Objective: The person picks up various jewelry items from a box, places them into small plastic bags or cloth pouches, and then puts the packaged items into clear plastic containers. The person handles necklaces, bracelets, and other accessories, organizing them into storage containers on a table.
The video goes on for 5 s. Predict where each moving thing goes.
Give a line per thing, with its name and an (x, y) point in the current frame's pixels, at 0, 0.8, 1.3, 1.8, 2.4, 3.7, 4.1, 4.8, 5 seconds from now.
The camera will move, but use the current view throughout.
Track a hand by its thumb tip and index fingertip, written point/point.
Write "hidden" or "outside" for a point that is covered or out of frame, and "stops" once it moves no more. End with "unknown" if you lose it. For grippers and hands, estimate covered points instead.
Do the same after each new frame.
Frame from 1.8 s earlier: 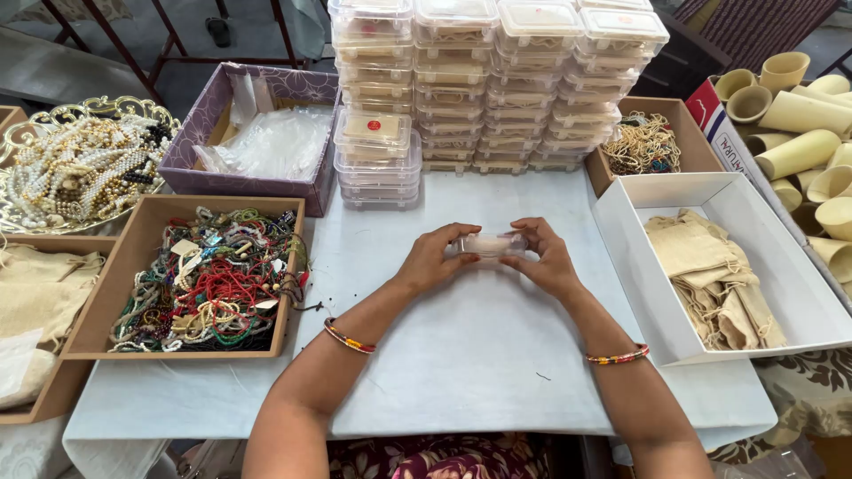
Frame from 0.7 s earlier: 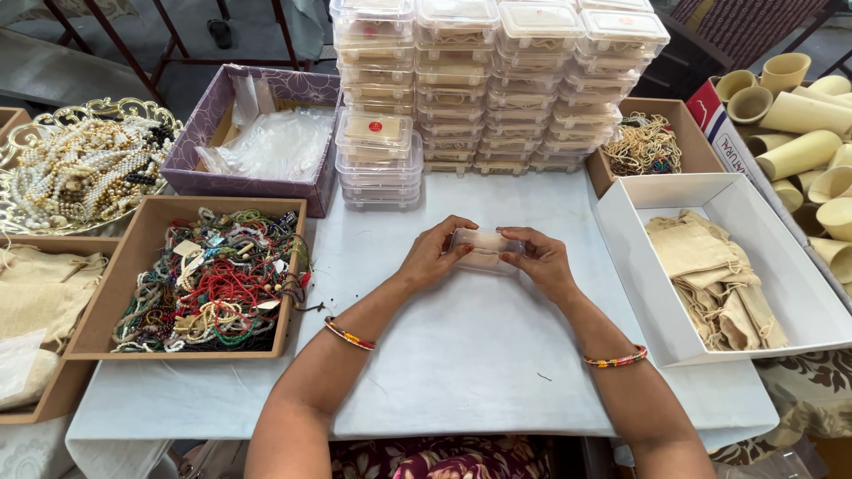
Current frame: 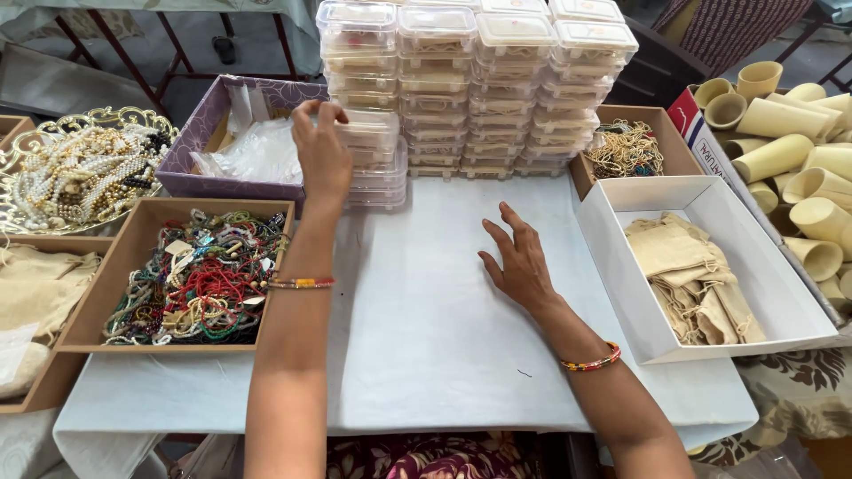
dark cord beaded bracelet: hidden hidden hidden (198, 209) hidden (498, 256) (485, 240) stops
left hand: (334, 136)/(339, 114) (397, 200)/(341, 111) (246, 203)/(213, 183) (166, 186)/(165, 187) (414, 170)/(418, 179) (475, 249)/(461, 263) (466, 230)/(472, 220) (471, 234)/(481, 237) (472, 243)/(478, 242)
right hand: (483, 254)/(486, 222) (481, 264)/(476, 232) (480, 267)/(476, 237) (478, 267)/(474, 241) (472, 272)/(485, 223) (492, 251)/(492, 243) (463, 276)/(466, 270) (486, 248)/(484, 252) (476, 256)/(480, 254)

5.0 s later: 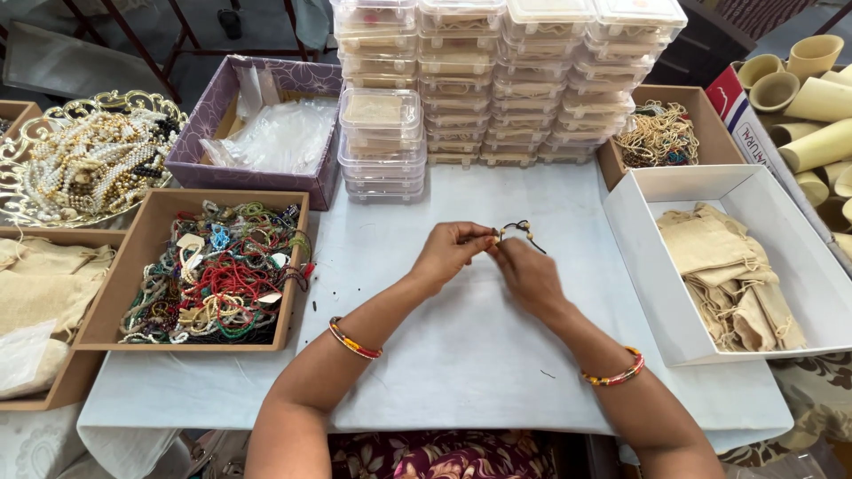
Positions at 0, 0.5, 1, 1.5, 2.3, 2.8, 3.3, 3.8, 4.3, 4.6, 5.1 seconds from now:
dark cord beaded bracelet: (507, 233) (509, 232) (508, 250) (496, 231) (493, 229) (492, 247) (501, 246) (496, 229) (483, 251) (488, 247) (496, 248)
left hand: (489, 238)/(495, 237) (494, 235)/(502, 240) (485, 266)/(488, 263) (479, 230)/(485, 222) (485, 229)/(495, 229) (486, 248)/(491, 245) (494, 238)/(499, 245) (493, 254)/(497, 221) (490, 270)/(490, 251) (496, 265)/(495, 252) (459, 186)/(434, 140)
right hand: (493, 252)/(497, 250) (498, 252)/(497, 262) (496, 258)/(505, 252) (494, 247)/(494, 243) (500, 242)/(498, 238) (501, 250)/(498, 243) (514, 233)/(511, 240) (498, 252)/(510, 236) (494, 260)/(492, 237) (492, 256)/(496, 237) (496, 250)/(500, 243)

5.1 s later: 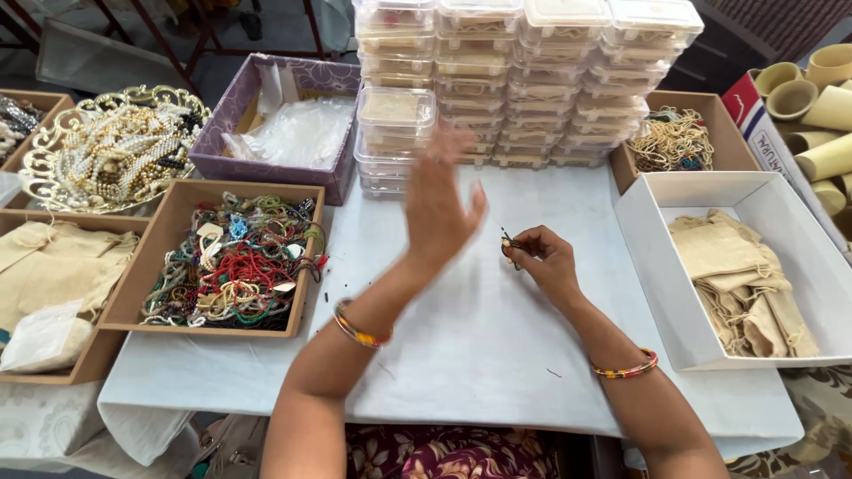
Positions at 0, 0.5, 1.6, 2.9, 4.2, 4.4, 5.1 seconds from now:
dark cord beaded bracelet: (510, 247) (493, 252) (496, 264) (500, 256) stops
small clear plastic bag: hidden hidden (319, 85) (487, 249) (490, 260) stops
left hand: (478, 184)/(456, 136) (331, 157)/(311, 113) (306, 48)/(296, 36) (495, 249)/(490, 209) (497, 270)/(502, 253) stops
right hand: (510, 250)/(514, 243) (499, 260)/(500, 253) (496, 275)/(500, 268) (511, 260)/(502, 248) (508, 264)/(504, 251) stops

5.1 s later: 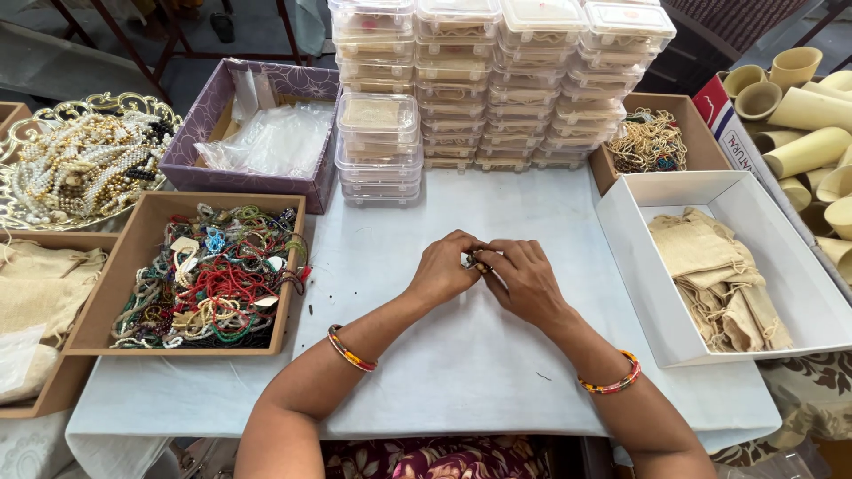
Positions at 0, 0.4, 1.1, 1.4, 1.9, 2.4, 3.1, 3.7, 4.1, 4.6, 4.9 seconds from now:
small clear plastic bag: (470, 259) (471, 258) (472, 262) (469, 260) (473, 258) (473, 257) (477, 257) (488, 259) (484, 251) (482, 259) (476, 252)
left hand: (479, 270)/(483, 252) (476, 270)/(484, 248) (479, 275)/(485, 251) (475, 271)/(484, 250) (477, 267)/(488, 245) (477, 262)/(487, 242) (481, 265)/(491, 245) (485, 253)/(482, 221) (479, 237)/(481, 243) (481, 252)/(481, 247) (465, 242)/(474, 243)
right hand: (486, 273)/(480, 255) (496, 266)/(485, 256) (486, 280)/(484, 264) (486, 272)/(477, 259) (488, 270)/(484, 258) (484, 272)/(493, 255) (494, 263)/(495, 251) (502, 251)/(505, 228) (501, 245)/(496, 241) (498, 252)/(491, 243) (577, 209)/(579, 192)

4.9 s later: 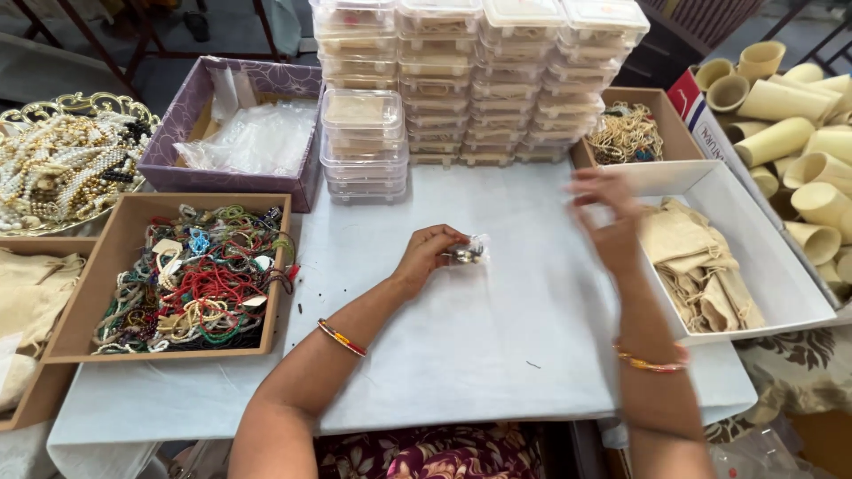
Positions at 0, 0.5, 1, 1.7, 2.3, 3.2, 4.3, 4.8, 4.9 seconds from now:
dark cord beaded bracelet: (467, 254) (468, 230) (437, 211) (498, 230) (460, 254) hidden hidden hidden hidden
small clear plastic bag: (469, 250) (470, 226) (440, 209) (495, 230) (460, 254) hidden hidden hidden hidden
beige drawstring cloth pouch: (674, 234) (671, 230) (472, 259) (462, 255) (462, 235) (458, 233) (464, 244) (479, 230) (481, 242)
left hand: (458, 240)/(467, 241) (460, 236)/(461, 231) (440, 216)/(431, 204) (466, 285)/(466, 276) (458, 260)/(471, 235) (462, 272)/(486, 256) (409, 267)/(407, 259) (426, 229)/(414, 225) (424, 211)/(412, 211)
right hand: (567, 205)/(568, 187) (682, 241)/(686, 233) (489, 218)/(497, 191) (509, 236)/(507, 221) (484, 254)/(477, 245) (476, 251)/(484, 234) (526, 270)/(524, 269) (557, 216)/(563, 210) (575, 210)/(580, 207)

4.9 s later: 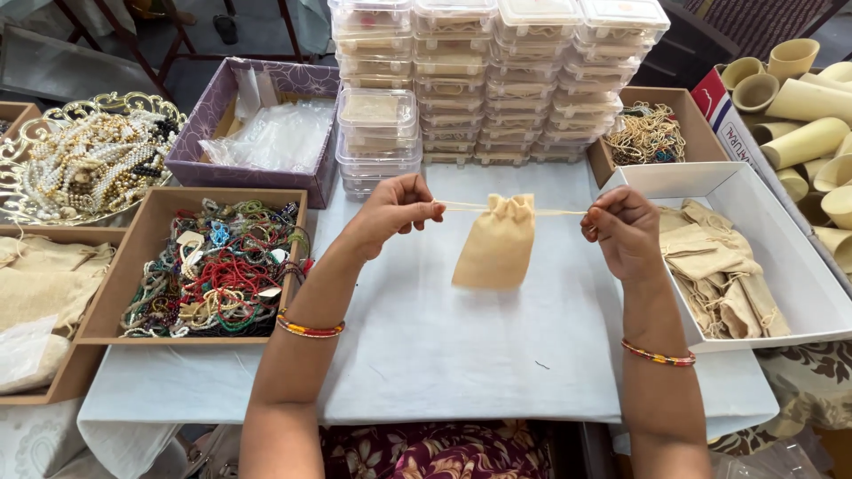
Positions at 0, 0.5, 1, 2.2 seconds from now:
beige drawstring cloth pouch: (497, 242) (475, 231) (456, 265) (466, 263)
left hand: (440, 209)/(428, 209) (448, 259)/(441, 254) (456, 250)/(449, 244) (459, 249)/(462, 233)
right hand: (593, 212)/(599, 209) (545, 254)/(549, 248) (455, 317)/(451, 273) (472, 257)/(472, 240)

